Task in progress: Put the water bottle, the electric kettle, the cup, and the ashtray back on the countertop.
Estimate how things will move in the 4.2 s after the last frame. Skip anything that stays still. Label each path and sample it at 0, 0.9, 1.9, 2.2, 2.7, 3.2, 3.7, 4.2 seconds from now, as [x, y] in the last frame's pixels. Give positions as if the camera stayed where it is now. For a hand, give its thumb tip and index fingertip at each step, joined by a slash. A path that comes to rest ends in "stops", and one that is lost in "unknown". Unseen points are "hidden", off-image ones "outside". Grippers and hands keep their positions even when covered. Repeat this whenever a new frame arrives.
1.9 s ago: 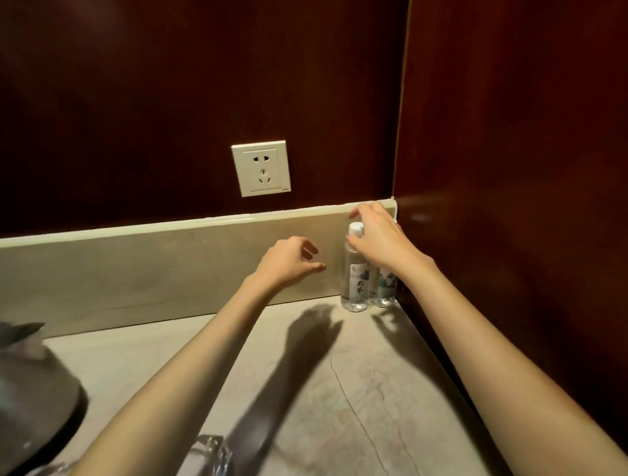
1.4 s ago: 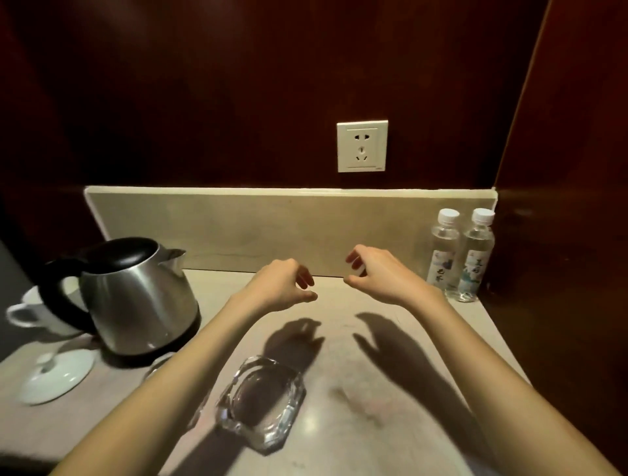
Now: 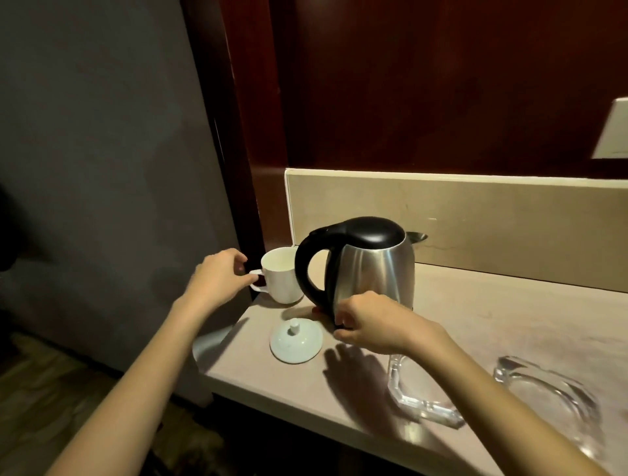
white ceramic cup: [284, 275] [273, 279] [549, 241] [596, 291] [590, 311] [587, 319] [588, 320] [581, 321]
white ceramic cup lid: [296, 340] [293, 347] [550, 341] outside outside [584, 288] [588, 289] [589, 289]
left hand: [257, 275]/[247, 262] [246, 278]/[250, 280] [492, 221]/[499, 226] [548, 275]/[555, 281] [551, 303]/[552, 303] [542, 297]/[545, 304] [544, 299]/[545, 307] [533, 304]/[530, 297]
right hand: [333, 329]/[341, 324] [300, 326]/[301, 326] [560, 322]/[556, 323] outside outside [585, 269]/[580, 267] [592, 271]/[582, 269] [604, 314]/outside

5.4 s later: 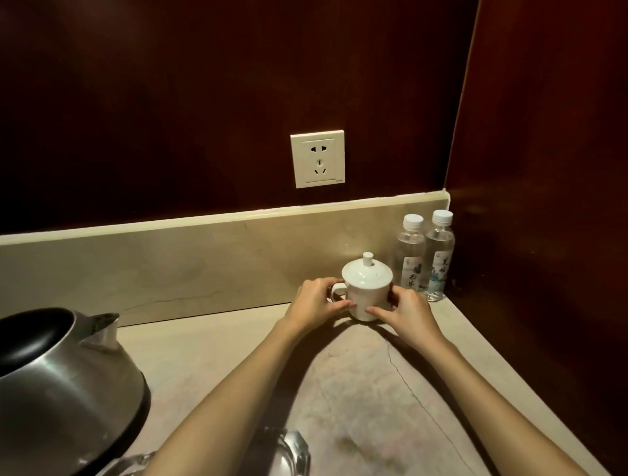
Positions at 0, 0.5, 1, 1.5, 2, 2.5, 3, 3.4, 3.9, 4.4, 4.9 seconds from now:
steel electric kettle: [54, 393] [54, 393] [54, 393] [54, 393] [54, 393] [54, 393] [54, 393] [54, 398] [80, 373] [202, 299] [276, 295]
square glass ashtray: [283, 455] [283, 455] [283, 455] [283, 455] [277, 464] [246, 401] [221, 409] [221, 403] stops
left hand: [358, 302]/[350, 284] [348, 306]/[342, 289] [250, 373]/[250, 356] [236, 464]/[217, 440] [237, 451]/[200, 464] [207, 387]/[197, 380] [49, 457]/[43, 458] outside outside [112, 312]/[111, 296] [200, 295]/[204, 281]
right hand: [365, 310]/[380, 296] [376, 310]/[385, 307] [340, 356]/[344, 355] [300, 427]/[314, 427] [288, 475]/outside [267, 396]/[271, 417] [190, 383]/[223, 386] [56, 453]/[116, 351] [51, 438]/[119, 339] [185, 344]/[227, 280] [266, 326]/[297, 274]

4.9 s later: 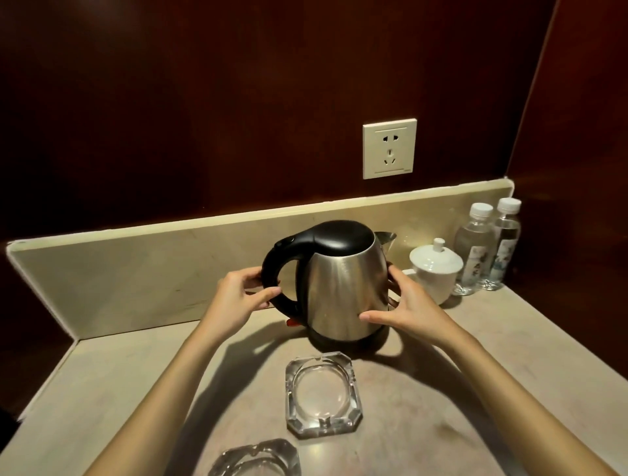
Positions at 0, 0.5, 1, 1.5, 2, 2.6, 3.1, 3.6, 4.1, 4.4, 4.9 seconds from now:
square glass ashtray: [323, 394] [323, 394] [323, 394] [323, 396] [262, 378] [120, 398] [84, 383] [80, 359] [84, 355] stops
square glass ashtray: [255, 463] [255, 463] [255, 463] [255, 463] [255, 463] [255, 463] [255, 463] [255, 463] [255, 463] outside outside
left hand: [278, 288]/[280, 274] [291, 295]/[291, 282] [279, 329]/[270, 330] [301, 383]/[286, 393] [239, 369]/[232, 377] [101, 395]/[93, 401] [40, 418]/[38, 406] [33, 456]/[32, 445] [146, 468]/outside outside outside
right hand: [354, 317]/[370, 265] [369, 326]/[381, 274] [390, 315]/[406, 309] [339, 379]/[358, 398] [285, 358]/[299, 380] [150, 380]/[157, 400] [123, 366]/[124, 381] [107, 349]/[113, 364] [154, 357]/[169, 371] [212, 371]/[228, 387] [231, 380]/[249, 395]

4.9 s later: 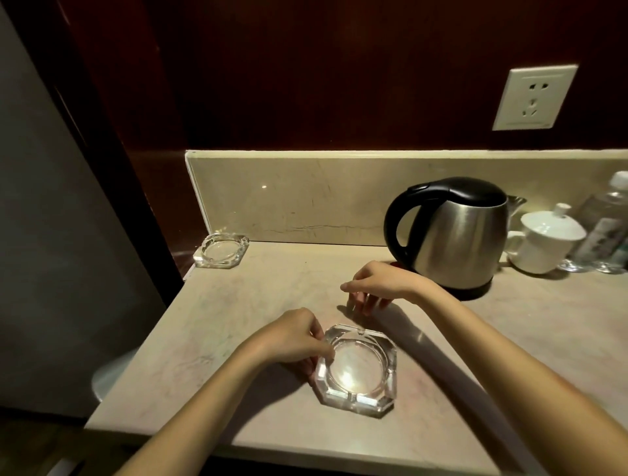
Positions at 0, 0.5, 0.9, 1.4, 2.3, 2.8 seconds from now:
square glass ashtray: [356, 368] [305, 296] [281, 281] [273, 265] [260, 247] [263, 247]
left hand: [329, 353]/[321, 359] [285, 287]/[280, 295] [266, 273]/[259, 282] [238, 253]/[237, 262] [245, 274]/[243, 278] [288, 286]/[286, 290]
right hand: [340, 285]/[352, 300] [326, 292]/[332, 313] [304, 281]/[309, 297] [297, 265]/[299, 282] [284, 253]/[292, 270] [327, 285]/[344, 298]

